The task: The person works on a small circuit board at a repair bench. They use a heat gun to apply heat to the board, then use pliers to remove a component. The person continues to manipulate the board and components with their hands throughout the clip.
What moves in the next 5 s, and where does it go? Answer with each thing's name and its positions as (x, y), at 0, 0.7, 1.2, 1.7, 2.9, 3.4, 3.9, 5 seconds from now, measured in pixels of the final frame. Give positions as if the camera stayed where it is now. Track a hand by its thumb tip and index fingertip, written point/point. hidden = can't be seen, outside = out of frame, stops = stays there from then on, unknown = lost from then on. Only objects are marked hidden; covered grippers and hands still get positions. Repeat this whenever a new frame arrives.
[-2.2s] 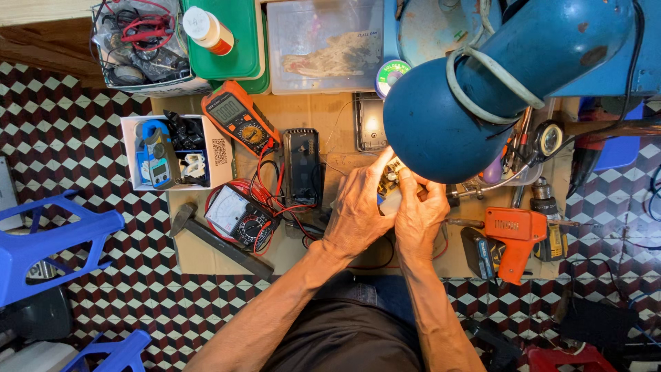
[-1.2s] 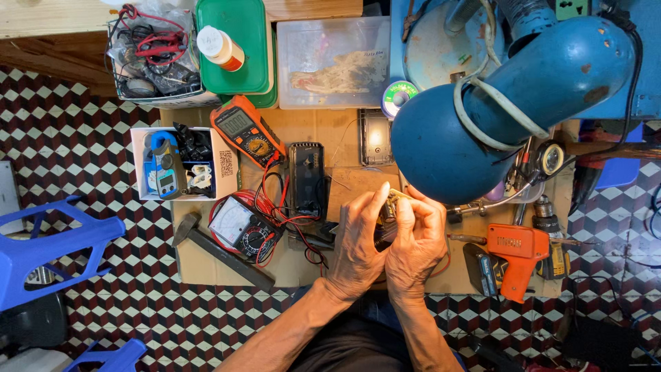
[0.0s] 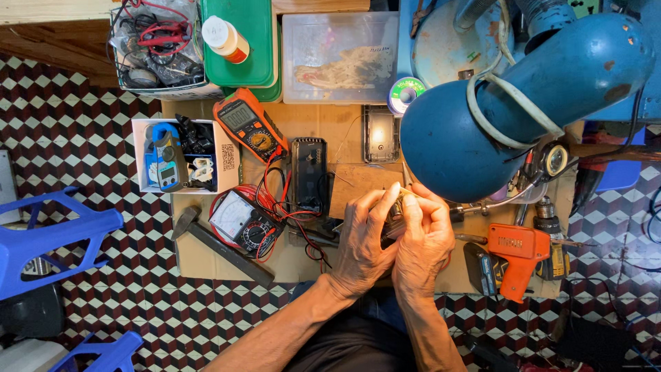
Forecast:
green and yellow circuit board: (393, 217) (394, 219) (394, 218) (384, 205) (387, 202) (386, 201) (384, 200) (297, 235)
left hand: (408, 233)/(393, 187) (410, 234)/(393, 183) (409, 235)/(395, 184) (395, 223)/(388, 173) (395, 212)/(392, 174) (396, 209)/(391, 173) (385, 200)/(383, 167) (268, 206)/(304, 206)
right hand: (410, 200)/(409, 198) (410, 203)/(411, 201) (411, 202)/(412, 203) (404, 194)/(404, 193) (411, 193)/(407, 193) (413, 195)/(407, 192) (419, 198)/(411, 195) (392, 252)/(394, 250)

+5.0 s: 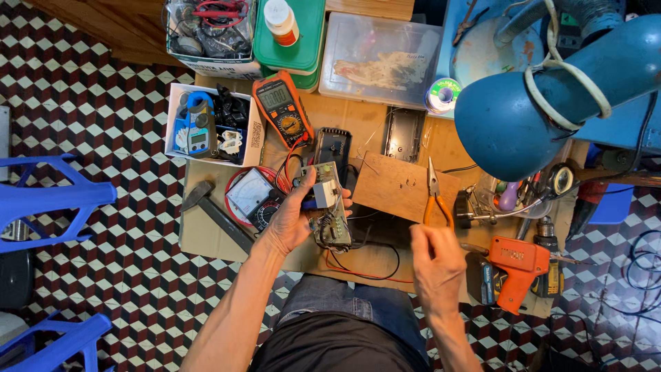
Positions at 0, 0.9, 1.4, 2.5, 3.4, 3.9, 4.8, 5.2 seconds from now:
green and yellow circuit board: (329, 205) (360, 192) (411, 203) (414, 205) (421, 210) (431, 212) (429, 210) (419, 212)
thin metal tweezers: hidden hidden (458, 230) (453, 213) (461, 215) (459, 221) (455, 231) (448, 208)
left hand: (309, 170)/(338, 180) (378, 199)/(384, 184) (436, 230)/(435, 197) (441, 233)/(442, 212) (441, 235)/(439, 199) (422, 235)/(441, 191) (427, 229)/(456, 185) (421, 241)/(439, 180)
right hand: (416, 234)/(417, 233) (367, 252)/(373, 242) (459, 259)/(464, 229) (462, 236)/(459, 213) (455, 233)/(445, 240) (459, 233)/(461, 232) (460, 230)/(448, 229) (445, 220)/(435, 215)

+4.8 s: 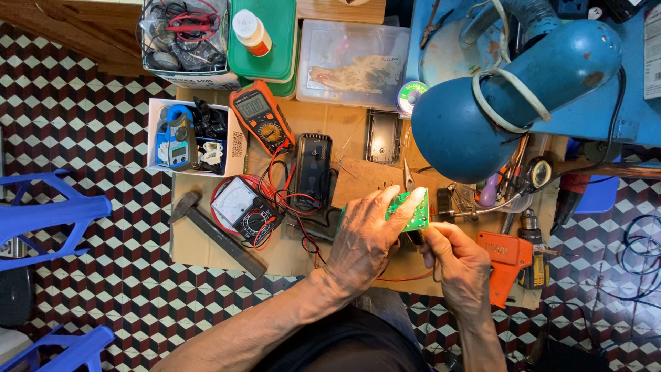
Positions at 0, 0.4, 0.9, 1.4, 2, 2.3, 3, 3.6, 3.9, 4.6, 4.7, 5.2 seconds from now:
green and yellow circuit board: (401, 213) (392, 215) (369, 203) (324, 188) (375, 191) (374, 192) (362, 195) stops
orange soldering gun: (506, 255) (506, 255) (506, 255) (506, 255) (506, 255) (506, 255) (506, 255) (517, 256) (597, 279) (568, 170) (568, 171) (566, 222)
thin metal tweezers: (427, 232) (419, 210) (444, 216) (380, 192) hidden hidden hidden hidden hidden hidden hidden hidden
looped length of solder wire: (449, 270) (449, 270) (449, 270) (449, 270) (448, 222) (432, 268) (397, 266) (371, 344) (417, 363) outside outside (364, 227)
left hand: (396, 233)/(417, 190) (390, 245)/(404, 185) (360, 229)/(381, 179) (337, 213)/(318, 159) (370, 216)/(386, 167) (372, 219)/(389, 169) (383, 243)/(396, 236) (335, 246)/(341, 229) (354, 253)/(362, 239) (366, 273)/(367, 255) (365, 261)/(367, 245) (371, 194)/(370, 185)
right hand: (430, 232)/(420, 231) (416, 222)/(407, 218) (445, 231)/(453, 205) (380, 198)/(382, 188) (437, 229)/(446, 213) (435, 247)/(428, 239) (413, 268)/(395, 259) (513, 272)/(556, 265) (605, 313)/(593, 286) (550, 178)/(572, 156) (548, 171)/(569, 153) (502, 212)/(523, 196)

